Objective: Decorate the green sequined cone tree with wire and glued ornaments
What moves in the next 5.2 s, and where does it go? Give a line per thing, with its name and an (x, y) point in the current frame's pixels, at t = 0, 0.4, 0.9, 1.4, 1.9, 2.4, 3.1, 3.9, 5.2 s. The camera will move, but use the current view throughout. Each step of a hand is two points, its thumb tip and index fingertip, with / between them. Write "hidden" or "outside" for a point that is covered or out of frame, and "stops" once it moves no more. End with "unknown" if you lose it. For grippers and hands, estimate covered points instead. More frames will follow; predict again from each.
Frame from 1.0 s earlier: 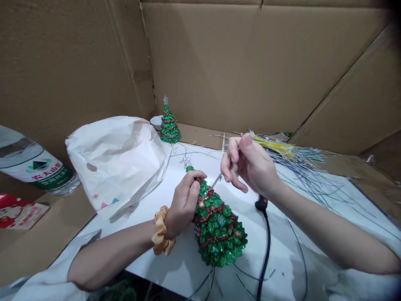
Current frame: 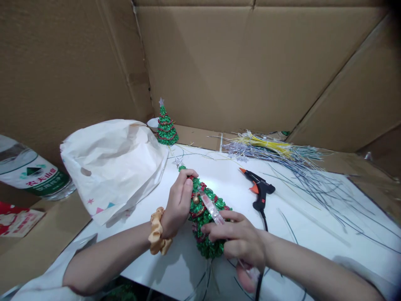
green cone tree with red garland and trailing wires: (207, 219) (204, 215) (212, 212) (215, 217) (216, 214) (213, 206) (208, 203) (207, 204) (211, 213)
slim pink craft knife: (221, 222) (217, 208) (241, 172) (213, 157) hidden hidden hidden hidden hidden
left hand: (190, 179)/(197, 178) (192, 177)/(198, 176) (195, 175)/(201, 176) (197, 176)/(203, 178) (203, 175)/(208, 181) (201, 173)/(208, 173) (206, 176)/(207, 172) (206, 177)/(208, 173) (208, 186)/(207, 182)
right hand: outside/(224, 259) (216, 275)/(209, 238) (230, 184)/(226, 185) (199, 182)/(204, 184) (205, 176)/(205, 177) (204, 172)/(204, 176) (205, 171)/(208, 178) (208, 170)/(208, 174) (208, 173)/(209, 179)

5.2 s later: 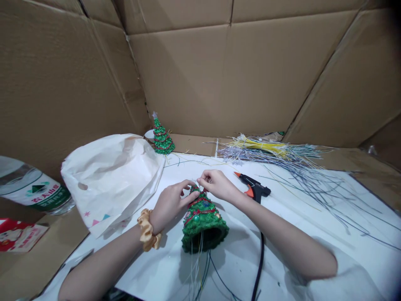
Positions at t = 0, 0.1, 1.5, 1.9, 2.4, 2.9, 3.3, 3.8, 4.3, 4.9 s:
left hand: (199, 193)/(198, 189) (197, 190)/(196, 189) (191, 189)/(192, 192) (191, 189)/(190, 193) (192, 186)/(194, 189) (191, 188)/(191, 190) (190, 189)/(190, 193) (191, 187)/(192, 188) (190, 190)/(190, 193) (181, 182)/(182, 184)
right hand: (199, 180)/(201, 186) (198, 180)/(200, 187) (197, 190)/(197, 193) (197, 190)/(198, 192) (196, 188)/(196, 190) (197, 188)/(196, 191) (198, 189)/(196, 193) (195, 187)/(194, 190) (196, 189)/(194, 193) (199, 189)/(197, 192)

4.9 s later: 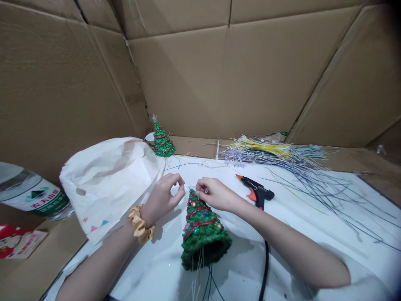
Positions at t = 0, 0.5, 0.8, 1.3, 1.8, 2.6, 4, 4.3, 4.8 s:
slim pink craft knife: (202, 176) (202, 176) (203, 176) (201, 176) hidden hidden (202, 179) (225, 183) (264, 189)
left hand: (181, 186)/(182, 188) (187, 188)/(188, 191) (187, 189)/(190, 189) (187, 190)/(192, 189) (183, 184)/(187, 184) (177, 179)/(179, 182) stops
right hand: (199, 193)/(198, 196) (200, 191)/(198, 196) (201, 190)/(195, 195) (198, 193)/(195, 196) (202, 195)/(204, 196) (203, 197)/(201, 199) (201, 196)/(197, 201) (205, 196)/(196, 200) (248, 170)/(245, 164)

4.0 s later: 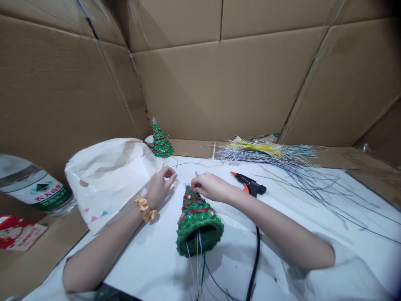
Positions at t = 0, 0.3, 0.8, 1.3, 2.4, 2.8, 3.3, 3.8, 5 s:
green cone tree with red garland and trailing wires: (197, 221) (198, 221) (198, 221) (198, 221) (201, 216) (205, 211) (207, 206) (209, 211) (208, 217)
slim pink craft knife: (197, 174) (218, 177) (255, 183) (291, 189) (291, 185) stops
left hand: (177, 175)/(175, 176) (177, 176)/(175, 178) (175, 176)/(175, 178) (181, 178)/(185, 175) (193, 246)/(198, 190) (196, 200)/(198, 185) (193, 186)/(195, 190) (193, 189)/(192, 194) (192, 193)/(189, 199)
right hand: (196, 190)/(193, 195) (199, 189)/(191, 193) (237, 162)/(236, 159) (278, 181)/(279, 182) (184, 261)/(189, 219) (186, 247)/(188, 211) (200, 236)/(194, 199) (204, 244)/(194, 211) unknown

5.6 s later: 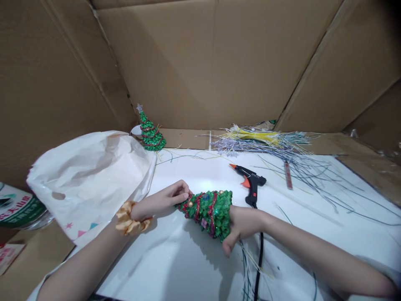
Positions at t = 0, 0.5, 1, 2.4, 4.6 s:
green cone tree with red garland and trailing wires: (208, 212) (212, 211) (215, 201) stops
left hand: (191, 194)/(189, 199) (194, 198)/(193, 208) (192, 196)/(191, 200) (191, 200)/(199, 191) (192, 201)/(199, 193)
right hand: (221, 263)/(196, 218) (234, 247)/(224, 231) (240, 243)/(223, 210) (256, 189)/(252, 192) (214, 211)/(202, 204)

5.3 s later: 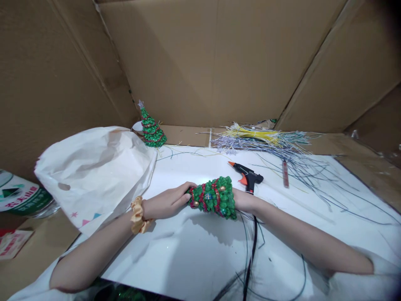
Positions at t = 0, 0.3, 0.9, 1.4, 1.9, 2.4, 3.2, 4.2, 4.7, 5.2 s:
left hand: (191, 196)/(198, 190) (191, 195)/(199, 190) (188, 197)/(192, 198) (189, 199)/(194, 196) (189, 200)/(195, 197) (187, 195)/(193, 188) (189, 197)/(194, 196) (191, 196)/(192, 200) (192, 199)/(196, 191) (192, 199)/(196, 197)

